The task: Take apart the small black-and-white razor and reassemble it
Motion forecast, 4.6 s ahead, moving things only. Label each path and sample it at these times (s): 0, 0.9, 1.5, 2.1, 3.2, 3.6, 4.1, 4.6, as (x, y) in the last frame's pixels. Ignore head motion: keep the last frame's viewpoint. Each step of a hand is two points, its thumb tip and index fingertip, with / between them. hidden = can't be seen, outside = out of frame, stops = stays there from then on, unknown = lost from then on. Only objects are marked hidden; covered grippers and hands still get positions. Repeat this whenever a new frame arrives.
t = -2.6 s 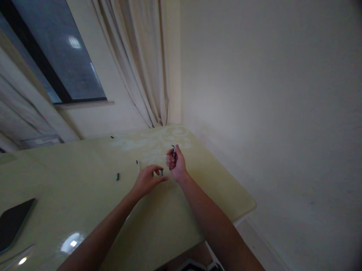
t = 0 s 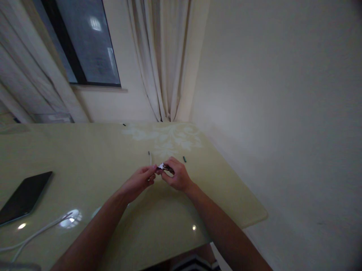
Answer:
black-and-white razor handle: (167, 168) (166, 165) (166, 166) (165, 165) (187, 150) (193, 156) hidden hidden
small razor blade cartridge: (157, 169) (155, 163) (156, 165) (155, 164) (178, 146) (189, 153) hidden hidden
white toothbrush with dark bristles: (151, 160) (151, 160) (151, 160) (151, 160) (151, 160) (155, 164) (191, 157) (201, 153)
left hand: (158, 166)/(160, 174) (156, 167)/(159, 159) (157, 169)/(159, 161) (156, 168)/(157, 159) (153, 165)/(149, 167) (151, 172)/(146, 180) (180, 159)/(179, 164) (177, 160)/(178, 162)
right hand: (160, 173)/(161, 172) (163, 167)/(162, 167) (162, 167)/(163, 170) (162, 166)/(161, 168) (182, 149)/(180, 150) (189, 155)/(194, 159) (189, 144)/(185, 151) (195, 142)/(187, 149)

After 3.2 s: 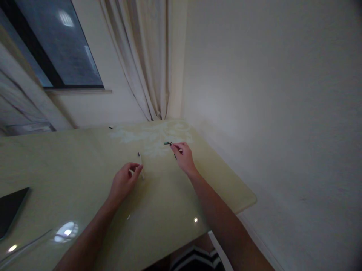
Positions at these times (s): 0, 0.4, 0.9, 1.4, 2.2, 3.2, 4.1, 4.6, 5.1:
black-and-white razor handle: (176, 147) (184, 152) hidden hidden hidden (183, 157) stops
small razor blade cartridge: (175, 157) (175, 157) (175, 157) (175, 157) (175, 157) (152, 170) (157, 175) (152, 171) (146, 167)
small razor blade cartridge: (167, 143) (180, 149) hidden hidden hidden (179, 149) stops
white toothbrush with dark bristles: (141, 166) (144, 164) (179, 153) (189, 148) (182, 149) (156, 161) (157, 161) (155, 158) (152, 163)
left hand: (143, 166)/(140, 168) (143, 173)/(139, 181) (171, 156)/(171, 162) (169, 158)/(170, 159) (158, 183)/(157, 172) (153, 175)/(149, 167) (155, 178)/(154, 167) (152, 175)/(151, 166) (147, 172)/(144, 163)
right hand: (172, 146)/(170, 147) (181, 151)/(186, 154) (178, 140)/(176, 148) (184, 138)/(177, 145) (178, 142)/(174, 150) (152, 170)/(155, 173) (154, 170)/(154, 173) (154, 161)/(152, 168) (155, 163)/(148, 161)

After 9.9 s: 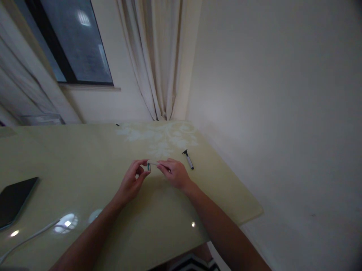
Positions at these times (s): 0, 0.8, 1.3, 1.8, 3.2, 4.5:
small razor blade cartridge: (149, 167) (149, 167) (148, 165) (149, 165) (151, 168) (155, 171)
white toothbrush with dark bristles: (159, 165) (159, 166) (161, 162) (160, 167) (163, 167) (195, 146)
left hand: (148, 169)/(148, 161) (149, 170)/(149, 161) (149, 169)/(149, 162) (150, 169)/(149, 160) (153, 171)/(153, 164) (156, 175)/(153, 167)
right hand: (158, 166)/(156, 164) (156, 168)/(153, 167) (161, 163)/(158, 164) (159, 168)/(155, 167) (160, 167)/(161, 174) (194, 145)/(190, 149)

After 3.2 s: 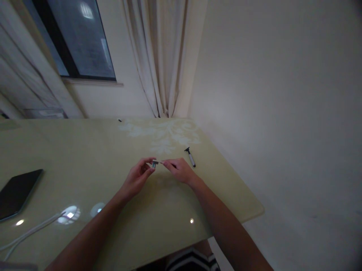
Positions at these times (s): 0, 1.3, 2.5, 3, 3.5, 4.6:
black-and-white razor handle: (191, 157) (191, 157) (191, 157) (191, 157) (191, 157) (139, 160)
small razor blade cartridge: (154, 164) (158, 168) (180, 157) (180, 157) (165, 163) (126, 160)
small razor blade cartridge: (187, 149) (187, 149) (187, 149) (187, 149) (188, 150) (137, 151)
white toothbrush with dark bristles: (165, 163) (198, 144) (197, 154) (198, 153) hidden (200, 157)
left hand: (155, 168)/(155, 160) (158, 171)/(155, 164) (179, 161)/(178, 155) (180, 160)/(178, 155) (164, 163)/(164, 160) (128, 160)/(125, 158)
right hand: (163, 163)/(163, 171) (196, 143)/(192, 147) (198, 155)/(196, 155) (199, 154)/(197, 156) (192, 151)/(192, 152) (175, 151)/(175, 149)

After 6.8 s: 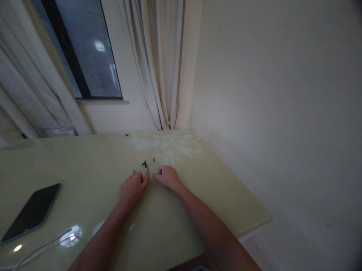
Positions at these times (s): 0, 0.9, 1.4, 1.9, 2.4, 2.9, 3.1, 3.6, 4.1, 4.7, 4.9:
black-and-white razor handle: (146, 170) (144, 172) (172, 170) (167, 178) (170, 178) (196, 159) (202, 158) (198, 159) (181, 169) (167, 176) (167, 176)
small razor blade cartridge: (134, 172) (134, 172) (134, 172) (134, 172) (134, 172) (134, 172) (134, 172) (134, 172) (140, 170) (159, 174) (159, 175)
small razor blade cartridge: (144, 163) (143, 163) (168, 162) (163, 173) (166, 174) (185, 171) (191, 163) stops
left hand: (147, 174)/(142, 183) (146, 174)/(142, 181) (160, 173)/(159, 179) (161, 179)/(162, 169) (158, 179)/(160, 169) (180, 176)/(179, 167) (188, 168)/(187, 162) (138, 176)/(132, 169) (142, 174)/(140, 169) (161, 179)/(160, 170) (160, 179)/(159, 170)
right hand: (154, 174)/(160, 177) (165, 172)/(167, 177) (166, 166)/(164, 174) (163, 173)/(165, 186) (163, 174)/(166, 186) (195, 148)/(189, 161) (203, 147)/(196, 159) (199, 147)/(193, 159) (179, 158)/(175, 171) (166, 173)/(162, 184) (166, 172)/(162, 184)

